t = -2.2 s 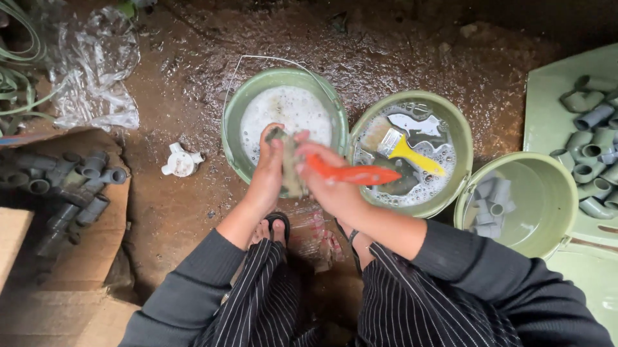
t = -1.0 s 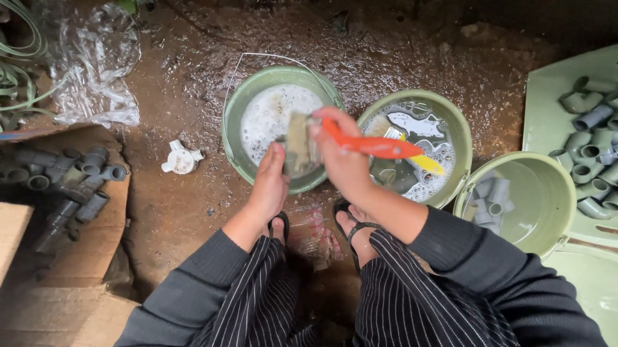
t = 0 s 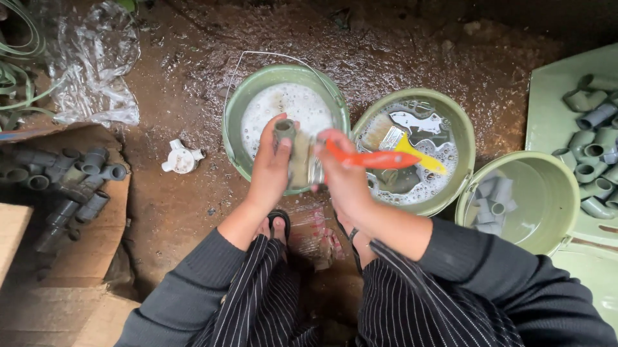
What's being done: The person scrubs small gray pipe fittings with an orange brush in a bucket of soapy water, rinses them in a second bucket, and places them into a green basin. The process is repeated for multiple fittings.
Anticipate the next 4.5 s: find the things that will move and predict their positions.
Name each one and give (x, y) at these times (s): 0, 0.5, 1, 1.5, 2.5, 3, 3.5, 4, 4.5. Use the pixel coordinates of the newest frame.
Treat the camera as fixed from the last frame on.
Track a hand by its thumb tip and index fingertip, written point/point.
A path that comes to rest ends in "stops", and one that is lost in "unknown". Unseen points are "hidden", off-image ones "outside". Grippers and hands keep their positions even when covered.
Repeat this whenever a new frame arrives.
wide orange-handled paintbrush: (348, 161) (345, 162) (337, 156) (324, 178) (330, 168) (323, 185) (319, 195) (332, 146) (277, 128)
gray pipe fitting: (284, 133) (280, 141) (280, 149) (278, 137) (279, 150) (282, 146) (280, 142) (286, 154) (225, 127)
left hand: (287, 139)/(284, 114) (281, 139)/(288, 132) (276, 139)/(290, 131) (277, 139)/(285, 128) (267, 139)/(290, 131) (271, 138)/(287, 123) (279, 140)/(292, 122) (270, 141)/(298, 135) (198, 121)/(228, 101)
right hand: (317, 144)/(315, 138) (305, 154)/(305, 141) (304, 148)/(300, 134) (296, 176)/(291, 160) (311, 174)/(297, 165) (302, 189)/(288, 183) (299, 190)/(285, 184) (303, 142)/(305, 125) (269, 150)/(270, 121)

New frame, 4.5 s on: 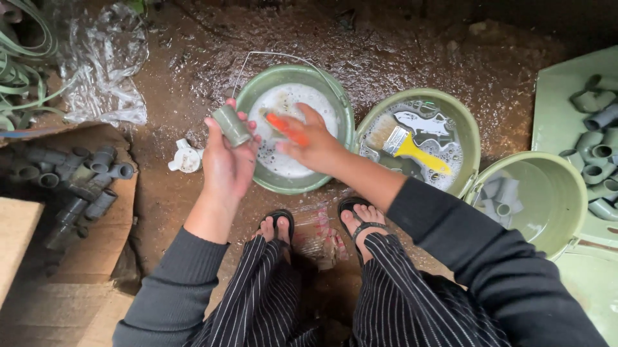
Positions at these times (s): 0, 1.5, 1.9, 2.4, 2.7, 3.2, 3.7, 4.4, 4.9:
wide orange-handled paintbrush: (284, 126) (299, 129) stops
small brush with yellow-orange handle: hidden (328, 123) (303, 139) (317, 139) (316, 121) (305, 143) (311, 137) (307, 153) (321, 159)
gray pipe fitting: (232, 125) (274, 125) (273, 135) (276, 129) (266, 134) (275, 139) (269, 136) (286, 150) (297, 155)
left hand: (206, 120)/(236, 100) (256, 116)/(286, 117) (279, 127)/(294, 126) (259, 123)/(293, 123) (255, 126)/(285, 122) (260, 131)/(293, 127) (272, 131)/(286, 125) (290, 163)/(294, 141) (297, 169)/(303, 145)
right hand: (276, 149)/(277, 120) (340, 138)/(323, 131) (329, 153)/(312, 139) (333, 147)/(317, 140) (336, 140)/(321, 129) (326, 156)/(315, 146) (337, 152)/(323, 140) (328, 161)/(319, 157) (335, 158)/(327, 153)

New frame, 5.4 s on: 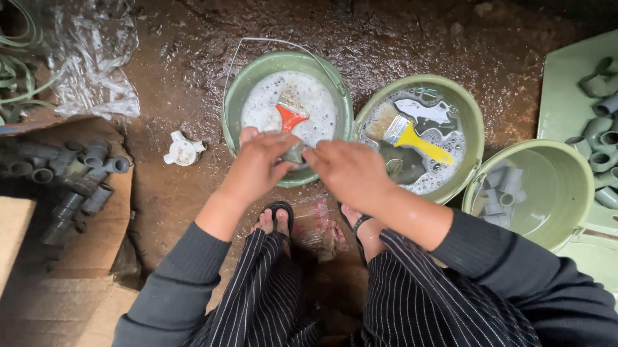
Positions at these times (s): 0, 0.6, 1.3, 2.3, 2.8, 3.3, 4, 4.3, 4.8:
small brush with yellow-orange handle: (308, 152) (328, 141) (318, 152) (304, 152) (331, 109) (336, 106) (359, 95) (362, 94) (328, 96)
gray pipe fitting: (293, 153) (263, 126) (293, 151) (289, 152) (270, 125) hidden hidden hidden hidden
left hand: (295, 167)/(302, 143) (266, 138)/(267, 141) (292, 165)/(301, 139) (292, 163)/(298, 142) (269, 135)/(263, 117) (282, 145)/(285, 144) (328, 155)/(323, 133) (284, 150)/(280, 152) (292, 150)/(287, 151)
right hand: (319, 160)/(309, 154) (342, 145)/(343, 146) (324, 162)/(313, 154) (322, 164)/(316, 157) (352, 125)/(339, 107) (353, 118)/(344, 100) (381, 111)/(369, 93) (384, 114)/(373, 89) (333, 111)/(329, 96)

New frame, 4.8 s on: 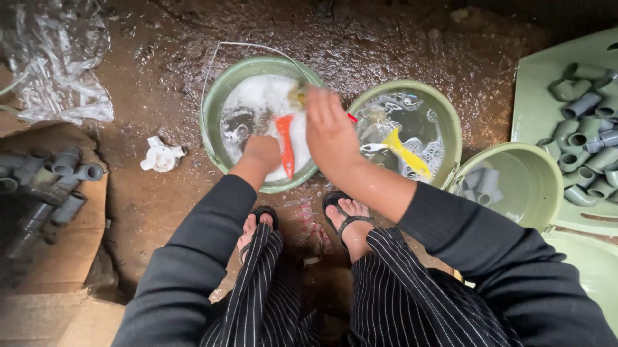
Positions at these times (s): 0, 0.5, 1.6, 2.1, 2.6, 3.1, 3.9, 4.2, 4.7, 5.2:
wide orange-handled paintbrush: (284, 133) (289, 106) hidden hidden hidden hidden hidden hidden hidden hidden
small brush with yellow-orange handle: (309, 101) (344, 118) hidden hidden hidden hidden hidden hidden hidden hidden
gray pipe fitting: hidden (263, 133) (248, 95) (195, 123) hidden hidden hidden hidden (164, 133) (235, 164)
left hand: (275, 155)/(271, 155) (286, 131)/(257, 121) (208, 76)/(226, 56) (125, 103)/(207, 89) (5, 174)/(168, 136) (67, 88)/(137, 78) (113, 107)/(199, 117) (28, 71)/(143, 102) (14, 102)/(167, 62) (83, 96)/(215, 107)
right hand: (314, 117)/(310, 102) (285, 113)/(287, 114) (265, 88)/outside (164, 234)/(153, 143) (209, 202)/(221, 117) (152, 286)/(210, 102) (143, 268)/(142, 106) (181, 221)/(201, 230) (171, 290)/(141, 192) (239, 122)/(277, 34)

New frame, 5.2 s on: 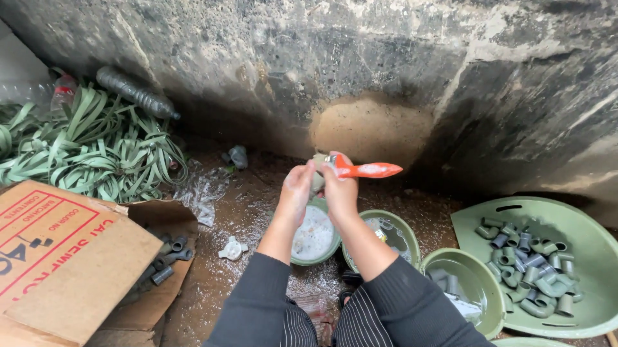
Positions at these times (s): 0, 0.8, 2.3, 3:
wide orange-handled paintbrush: (351, 171) (331, 196) (340, 181) (317, 199)
gray pipe fitting: (316, 180) (290, 180) (289, 188) (283, 184)
left hand: (300, 157)/(313, 169) (265, 165)/(297, 173) (274, 159)/(303, 188) (259, 166)/(292, 167)
right hand: (322, 164)/(329, 154) (302, 190)/(306, 173) (314, 186)/(318, 162) (291, 192)/(292, 178)

